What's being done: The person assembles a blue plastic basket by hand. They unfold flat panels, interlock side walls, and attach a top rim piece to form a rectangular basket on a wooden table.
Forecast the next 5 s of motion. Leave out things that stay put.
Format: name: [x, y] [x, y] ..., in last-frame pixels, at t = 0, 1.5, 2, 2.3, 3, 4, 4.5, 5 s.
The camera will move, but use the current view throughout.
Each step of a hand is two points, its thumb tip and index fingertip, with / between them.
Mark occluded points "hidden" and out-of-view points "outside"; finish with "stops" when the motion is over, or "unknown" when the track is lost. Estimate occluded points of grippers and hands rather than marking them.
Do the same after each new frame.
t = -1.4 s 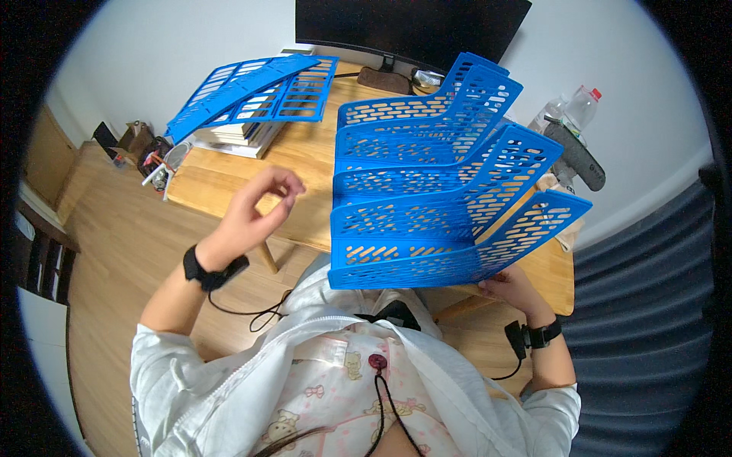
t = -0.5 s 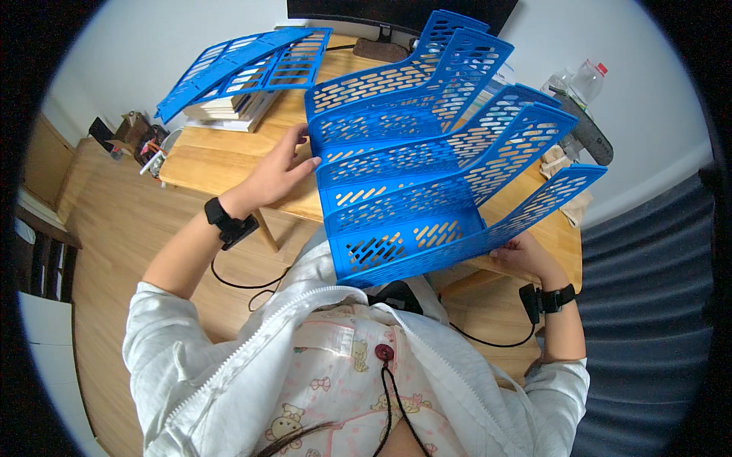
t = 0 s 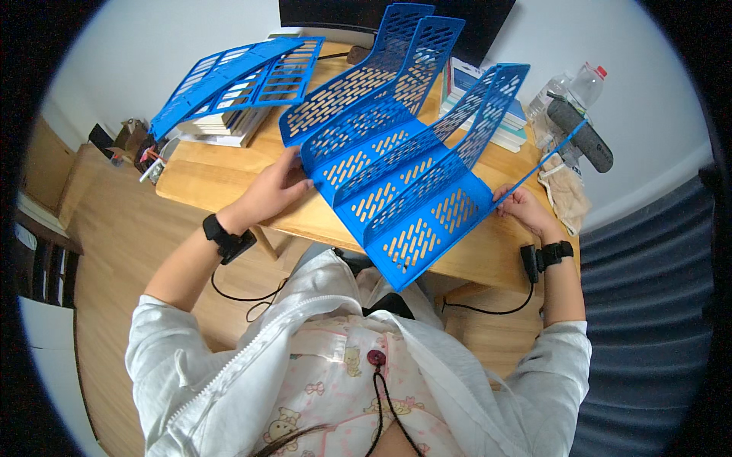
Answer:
blue plastic rack with perforated dividers: [400, 166] [411, 159] [410, 139] [405, 133] [409, 116] [402, 105] stops
long narrow blue plastic panel: [217, 78] [217, 78] [217, 78] [217, 78] [217, 78] [227, 76] [228, 83] [225, 43]
left hand: [310, 183]/[307, 149] [311, 207]/[314, 158] [405, 193]/[419, 167] [397, 191]/[408, 164] [398, 191]/[406, 163] [224, 80]/[214, 51] [224, 102]/[210, 70] [213, 74]/[211, 32]
right hand: [499, 206]/[494, 201] [509, 159]/[505, 156] [478, 127]/[463, 104] [439, 112]/[416, 92] [452, 120]/[433, 82] [487, 119]/[476, 79] [495, 125]/[485, 88] [501, 123]/[493, 94]

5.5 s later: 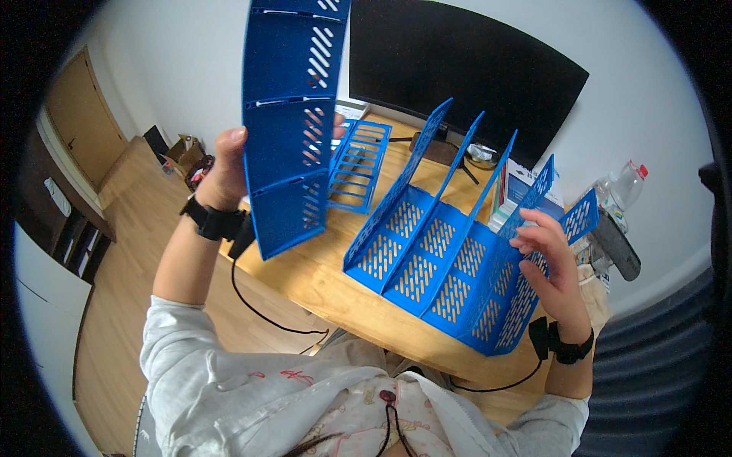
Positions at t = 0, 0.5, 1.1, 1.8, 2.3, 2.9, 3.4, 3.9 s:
long narrow blue plastic panel: [288, 103] [391, 155] [420, 201] [436, 192] [478, 206] [489, 225] [480, 229] [504, 236]
left hand: [245, 129]/[324, 94] [356, 172]/[427, 145] [408, 204]/[411, 175] [413, 197]/[418, 177] [422, 194]/[424, 175] [397, 185]/[401, 172] [386, 194]/[390, 177] [376, 180]/[380, 166]
right hand: [523, 264]/[523, 232] [454, 270]/[442, 245] [503, 248]/[495, 221] [545, 272]/[547, 253] [577, 260]/[571, 247] [588, 269]/[582, 257] [580, 271]/[574, 265] [606, 270]/[598, 270]

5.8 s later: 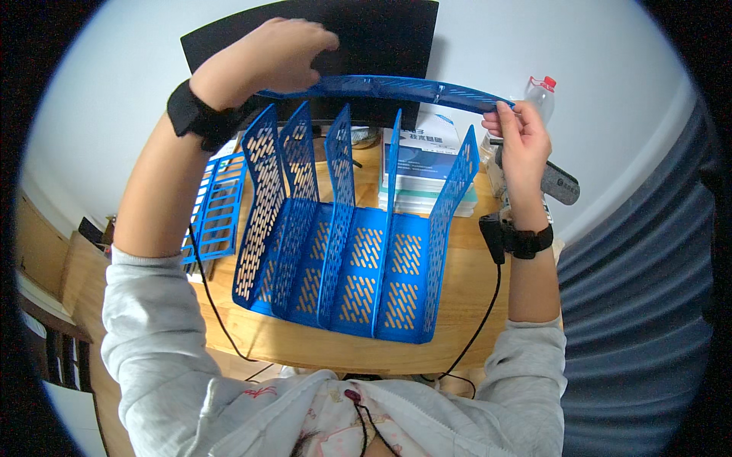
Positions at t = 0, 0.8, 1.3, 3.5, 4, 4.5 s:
long narrow blue plastic panel: [372, 87] [359, 84] [355, 84] [350, 78] [351, 73] [343, 51]
left hand: [309, 60]/[326, 43] [424, 87]/[434, 85] [420, 94]/[456, 83] [402, 90]/[439, 81] [389, 89]/[448, 81] [396, 64]/[442, 57]
right hand: [499, 104]/[496, 109] [490, 130]/[493, 107] [454, 173]/[458, 126] unknown

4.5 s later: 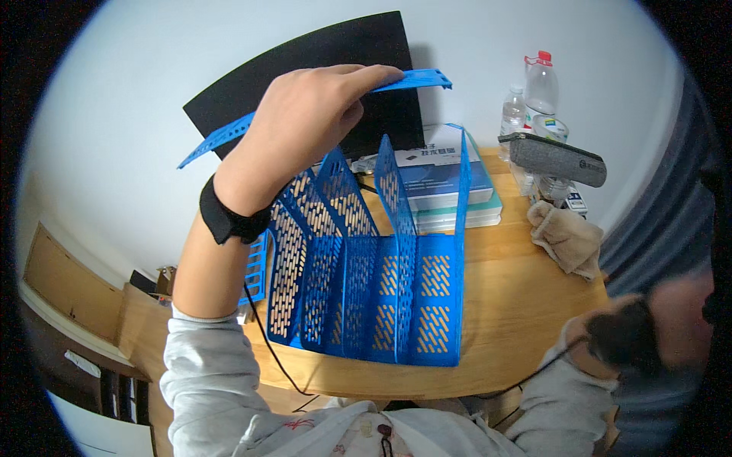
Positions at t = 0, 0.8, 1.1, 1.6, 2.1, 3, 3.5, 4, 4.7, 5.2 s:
blue plastic rack with perforated dividers: [360, 260] [360, 260] [365, 257] [367, 257] stops
long narrow blue plastic panel: [297, 101] [342, 106] [357, 124] [353, 137] [344, 130] [368, 133] [369, 134] [372, 138] [389, 156] [379, 162]
left hand: [354, 95]/[394, 71] [386, 107]/[428, 89] [377, 131]/[419, 111] [365, 145]/[403, 126] [371, 138]/[380, 122] [398, 137]/[398, 124] [397, 137]/[411, 121] [399, 143]/[405, 129] [410, 156]/[427, 141] [421, 183]/[436, 155]

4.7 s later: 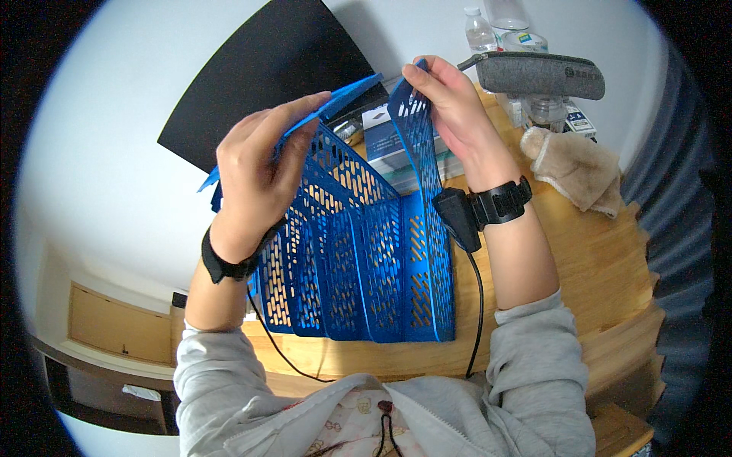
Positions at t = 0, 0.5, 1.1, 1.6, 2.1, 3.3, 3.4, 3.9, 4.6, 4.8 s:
blue plastic rack with perforated dividers: [343, 228] [341, 231] [332, 232] [329, 234] [335, 233] [333, 232] [334, 233] [336, 234] [333, 239] [333, 241]
long narrow blue plastic panel: [286, 131] [282, 141] [269, 142] [263, 141] [262, 139] [272, 74] [275, 70] [280, 102] [278, 126] [277, 125]
left hand: [312, 122]/[324, 99] [341, 145]/[343, 109] [336, 146]/[360, 113] [339, 140]/[360, 100] [336, 140]/[362, 103] [296, 47]/[310, 28] [301, 44]/[315, 25] [342, 70]/[349, 52] [342, 89]/[347, 86] [340, 88]/[346, 85]
right hand: [407, 68]/[406, 69] [402, 68]/[402, 69] [399, 72]/[402, 70] [400, 72]/[400, 72] [399, 71]/[399, 71] [382, 95]/[371, 76] [368, 128]/[369, 76] [369, 172]/[369, 84] [372, 176]/[367, 86] [376, 178]/[368, 87]

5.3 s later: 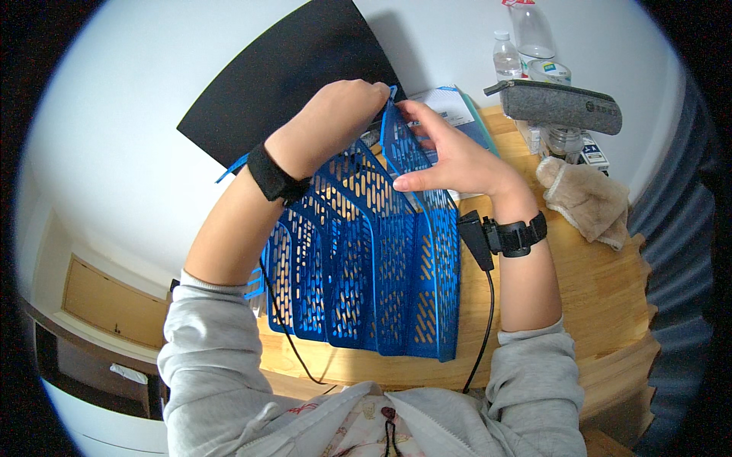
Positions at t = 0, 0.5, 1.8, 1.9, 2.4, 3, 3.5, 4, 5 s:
left hand: [372, 103]/[380, 96] [373, 103]/[377, 96] [372, 102]/[376, 93] [370, 102]/[378, 93] [363, 105]/[382, 80] [367, 102]/[380, 85] [367, 101]/[382, 80] [367, 101]/[381, 82] [372, 98]/[381, 90]
right hand: [398, 187]/[399, 102] [399, 185]/[399, 102] [396, 182]/[398, 102] [396, 180]/[399, 101] [379, 172]/[396, 95] [384, 169]/[398, 95] [384, 168]/[396, 95] [384, 165]/[397, 94] [376, 172]/[388, 95]

